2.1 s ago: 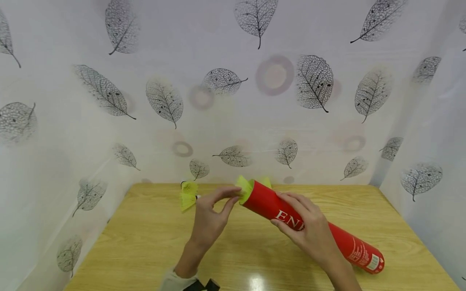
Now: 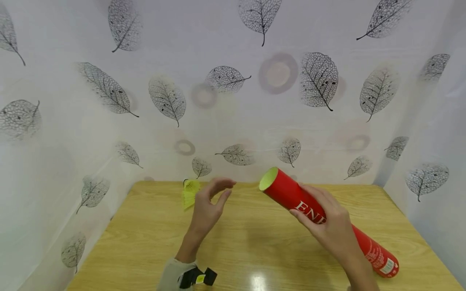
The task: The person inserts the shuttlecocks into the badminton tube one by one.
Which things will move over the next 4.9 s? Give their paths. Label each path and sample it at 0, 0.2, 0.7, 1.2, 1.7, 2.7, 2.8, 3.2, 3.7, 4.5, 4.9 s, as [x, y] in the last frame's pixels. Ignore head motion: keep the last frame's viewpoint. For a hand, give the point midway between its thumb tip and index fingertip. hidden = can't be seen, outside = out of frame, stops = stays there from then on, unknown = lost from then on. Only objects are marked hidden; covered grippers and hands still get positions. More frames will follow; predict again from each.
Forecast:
red shuttlecock tube: [329, 223] [333, 222] [351, 218] [358, 217] [360, 217] [349, 220] [348, 220] [344, 222] [336, 223] [328, 223] [328, 223]
yellow shuttlecock: [270, 186] [270, 186] [270, 186] [270, 186] [277, 191] [277, 182] [275, 181] [273, 176] [280, 172] [305, 166] [301, 164]
left hand: [234, 188] [239, 190] [257, 186] [266, 186] [266, 187] [255, 181] [252, 179] [244, 176] [240, 179] [260, 189] [265, 192]
right hand: [297, 200] [304, 197] [330, 191] [338, 190] [338, 189] [323, 193] [321, 193] [314, 196] [304, 199] [294, 203] [292, 203]

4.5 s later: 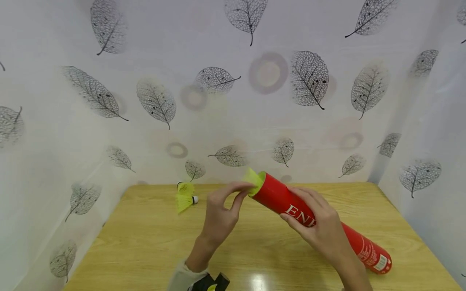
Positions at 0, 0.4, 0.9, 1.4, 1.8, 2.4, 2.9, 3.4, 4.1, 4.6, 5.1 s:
yellow shuttlecock: [186, 202] [186, 202] [186, 202] [186, 202] [186, 202] [186, 202] [186, 202] [186, 202] [184, 204] [186, 199] [191, 194]
left hand: [251, 191] [256, 194] [257, 192] [254, 194] [230, 187] [203, 181] [193, 187] [183, 194] [181, 199] [183, 194] [186, 188]

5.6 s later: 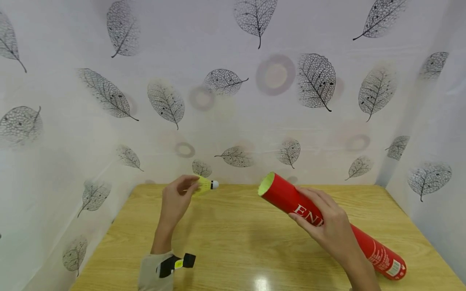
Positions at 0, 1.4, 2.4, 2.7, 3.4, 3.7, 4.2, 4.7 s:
red shuttlecock tube: [332, 226] [323, 228] stops
yellow shuttlecock: [206, 185] [242, 185] [249, 189] [249, 188] [253, 186] [253, 185] hidden hidden
left hand: [198, 182] [235, 190] [248, 197] [250, 198] [253, 197] [255, 198] [255, 197] [242, 190]
right hand: [294, 203] [284, 208] [281, 209] [280, 209] [282, 208] stops

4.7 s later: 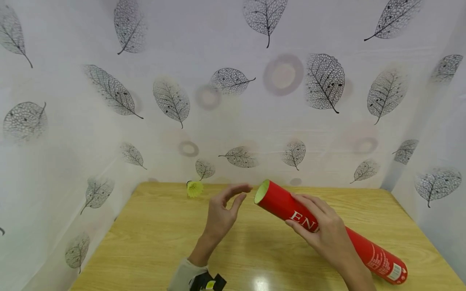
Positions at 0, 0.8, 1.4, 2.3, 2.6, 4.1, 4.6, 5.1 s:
yellow shuttlecock: [194, 189] [194, 189] [197, 184] [202, 186] [207, 180] [253, 183] [261, 185] [262, 186]
left hand: [248, 191] [210, 185] [195, 185] [192, 185] [197, 179] [240, 185] [253, 192] [258, 195]
right hand: [291, 210] [294, 208] [301, 205] [299, 206] [299, 206] [293, 209] [289, 211] [289, 210]

